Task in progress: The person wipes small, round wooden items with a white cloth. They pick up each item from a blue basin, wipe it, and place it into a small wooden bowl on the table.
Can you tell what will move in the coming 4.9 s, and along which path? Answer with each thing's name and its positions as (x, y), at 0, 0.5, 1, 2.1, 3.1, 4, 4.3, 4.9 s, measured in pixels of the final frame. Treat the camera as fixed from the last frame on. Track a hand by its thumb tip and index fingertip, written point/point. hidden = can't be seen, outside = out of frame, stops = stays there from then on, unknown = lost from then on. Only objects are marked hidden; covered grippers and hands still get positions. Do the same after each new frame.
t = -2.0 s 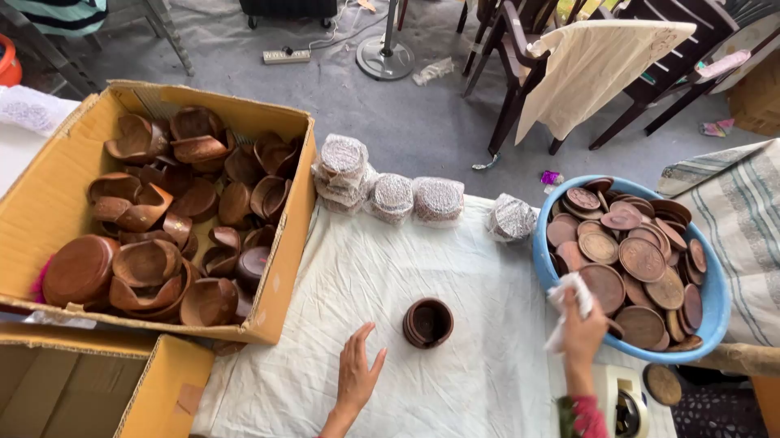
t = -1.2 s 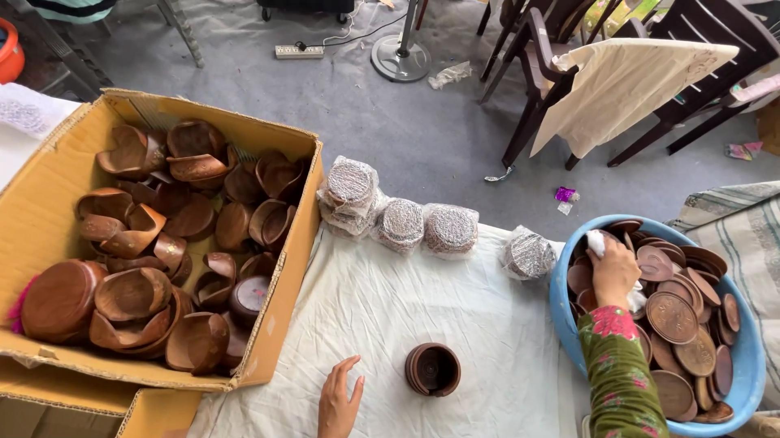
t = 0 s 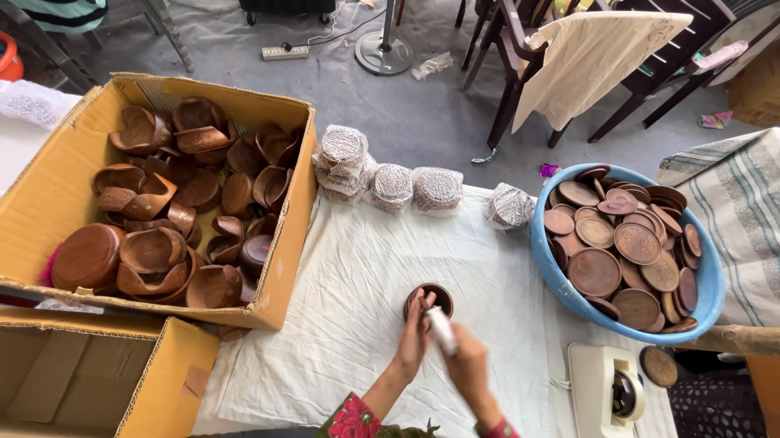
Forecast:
white cloth: (441, 330) (424, 336) (456, 351) (454, 349) (457, 344) (494, 364) (502, 382) (481, 368)
small round wooden coaster: (431, 316) (437, 321) (442, 326) (448, 322) hidden (437, 377) (433, 318) (435, 306)
left hand: (413, 303)/(422, 290) (444, 320)/(448, 300) (461, 338)/(441, 292) (452, 339)/(459, 314) (456, 324)/(448, 292) (436, 403)/(457, 353) (446, 342)/(426, 301) (445, 327)/(423, 282)
right hand: (440, 339)/(445, 324) (440, 340)/(447, 298) (471, 314)/(455, 307) (461, 319)/(449, 318) (470, 322)/(459, 301) (485, 358)/(482, 356) (504, 355)/(500, 354) (473, 362)/(473, 358)

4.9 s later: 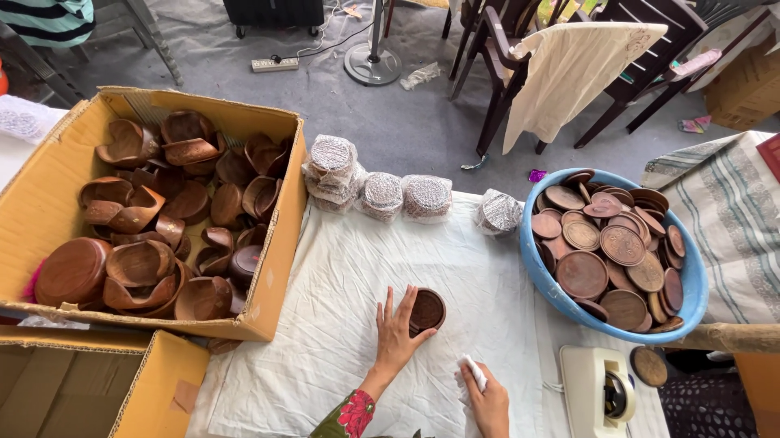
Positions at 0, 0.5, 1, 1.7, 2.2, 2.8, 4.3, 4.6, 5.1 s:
white cloth: (473, 372) (482, 355) (541, 229) (561, 253) (439, 318) (466, 367) (421, 391) (456, 410) (451, 376)
small round wooden coaster: (546, 226) (546, 226) (541, 235) (534, 247) hidden hidden hidden hidden hidden
left hand: (436, 332)/(413, 288) (410, 323)/(399, 299) (385, 324)/(381, 311) (370, 323)/(376, 313) (432, 312)/(454, 303) (478, 348)/(475, 305) (457, 336)/(442, 290) (462, 381)/(442, 321) (451, 390)/(455, 354)
right hand: (465, 367)/(465, 362) (474, 354)/(478, 347) (541, 228)/(551, 213) (553, 241)/(555, 236) (433, 325)/(444, 294) (490, 340)/(471, 321) (454, 349)/(430, 335) (444, 369)/(445, 344) (452, 353)/(445, 345)

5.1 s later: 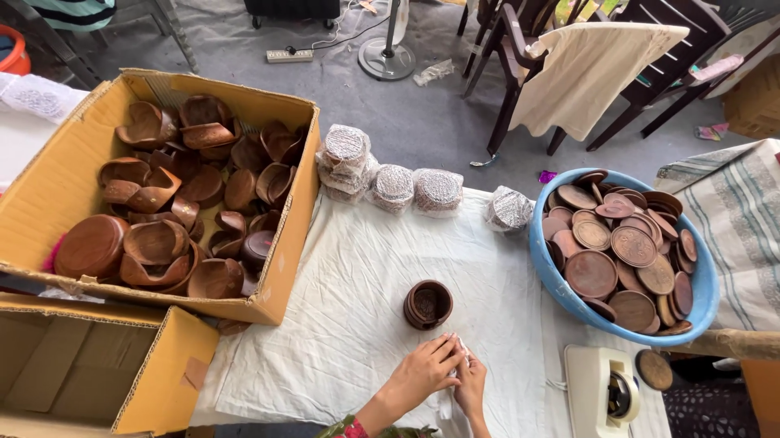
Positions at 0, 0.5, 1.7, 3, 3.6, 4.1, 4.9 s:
white cloth: (456, 371) (462, 369) (524, 362) (473, 346) (422, 353) (434, 360) (447, 363)
small round wooden coaster: hidden (447, 366) (429, 304) stops
left hand: (457, 384)/(462, 349) (450, 391)/(455, 345) (406, 321)/(389, 286) (419, 301)/(457, 297) (408, 333)/(436, 319) (433, 345)/(433, 320) (457, 349)/(449, 307)
right hand: (458, 349)/(451, 341) (463, 348)/(450, 347) (543, 336)/(528, 331) (456, 321)/(456, 308) (412, 349)/(418, 313) (442, 337)/(436, 326) (468, 340)/(451, 317)

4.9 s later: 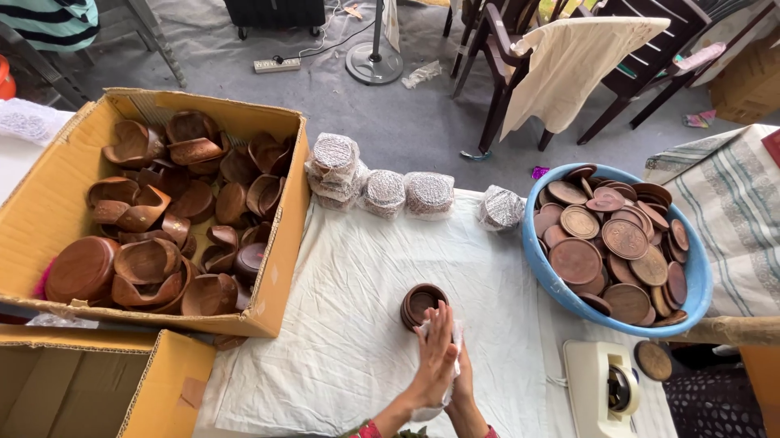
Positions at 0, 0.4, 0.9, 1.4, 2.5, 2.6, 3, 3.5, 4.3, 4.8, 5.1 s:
white cloth: (446, 363) (449, 375) (475, 367) (478, 375) (471, 381) (472, 379) (478, 383) (646, 298) (582, 239) (590, 242) (607, 251)
wooden coaster with recessed center: hidden (438, 350) (431, 311) (429, 306) (430, 307) (431, 305) (464, 331) (646, 248) (633, 256) stops
carved wooden coaster: hidden hidden hidden hidden hidden hidden hidden hidden hidden (568, 211) (588, 215)
left hand: (453, 348)/(444, 306) (459, 368)/(441, 315) (439, 335)/(419, 291) (439, 324)/(421, 283) (428, 316)/(431, 300) (428, 318)/(430, 304) (460, 327)/(454, 319) (431, 338)/(432, 334) (400, 336)/(402, 333) (405, 335)/(408, 333) (407, 339)/(410, 337)
right hand: (465, 338)/(448, 316) (456, 343)/(445, 340) (485, 337)/(481, 330) (487, 344)/(480, 338) (477, 344)/(471, 339) (478, 346)/(472, 338) (485, 343)/(476, 337) (636, 277)/(641, 257) (548, 250)/(541, 209) (569, 212)/(587, 209) (602, 210)/(608, 215)

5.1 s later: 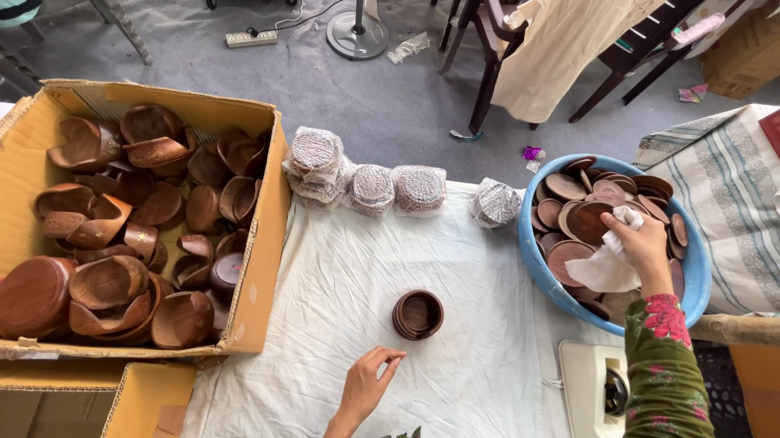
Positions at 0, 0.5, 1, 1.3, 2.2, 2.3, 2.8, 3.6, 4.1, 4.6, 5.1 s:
white cloth: (608, 258) (512, 353) (581, 291) (511, 326) (455, 367) (452, 379) (479, 369) (467, 380) (492, 384) (495, 396) (567, 281)
small round wooden coaster: (576, 220) (443, 322) (411, 346) (417, 365) (448, 362) (452, 361) (453, 369) (453, 380) (437, 360) (423, 327) (419, 324)
carved wooden coaster: (592, 223) (473, 325) (589, 266) (577, 268) stops
left hand: (398, 360)/(402, 357) (433, 315)/(445, 302) (397, 319)/(418, 317) (408, 328)/(436, 314) (479, 377)/(458, 315) (473, 367)/(455, 308) (489, 392)/(479, 328) (457, 406)/(459, 361) (444, 381)/(429, 331) (427, 344)/(406, 305) (404, 359)/(400, 341)
right hand: (605, 214)/(610, 219) (484, 320)/(483, 314) (573, 282)/(585, 265) (529, 297)/(509, 298) (464, 357)/(446, 337) (466, 355)/(453, 340) (488, 354)/(466, 326) (468, 359)/(463, 348) (503, 359)/(489, 357) (510, 367)/(495, 365) (558, 277)/(568, 272)

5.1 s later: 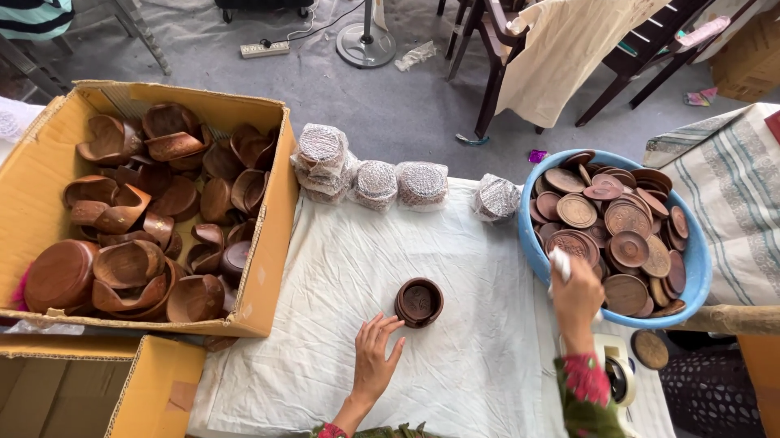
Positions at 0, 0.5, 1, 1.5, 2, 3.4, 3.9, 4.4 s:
white cloth: (561, 265) (552, 243) (525, 296) (423, 337) (446, 325) (460, 359) (469, 358) (484, 340)
carved wooden coaster: (569, 247) (550, 226) stops
small round wooden coaster: hidden hidden (489, 287) (467, 311) (443, 336) (443, 354) (422, 300) (418, 301)
left hand: (404, 340)/(401, 323) (387, 336)/(386, 323) (393, 315)/(402, 303) (407, 309)/(445, 303) (450, 350)/(442, 300) (448, 381)/(445, 331) (434, 320)/(411, 275) (420, 331)/(403, 295)
right hand: (552, 261)/(562, 257) (536, 242)/(549, 231) (512, 282)/(518, 268) (414, 335)/(420, 304) (464, 329)/(447, 308) (463, 338)/(457, 336) (493, 341)/(486, 333) (501, 322)/(494, 315)

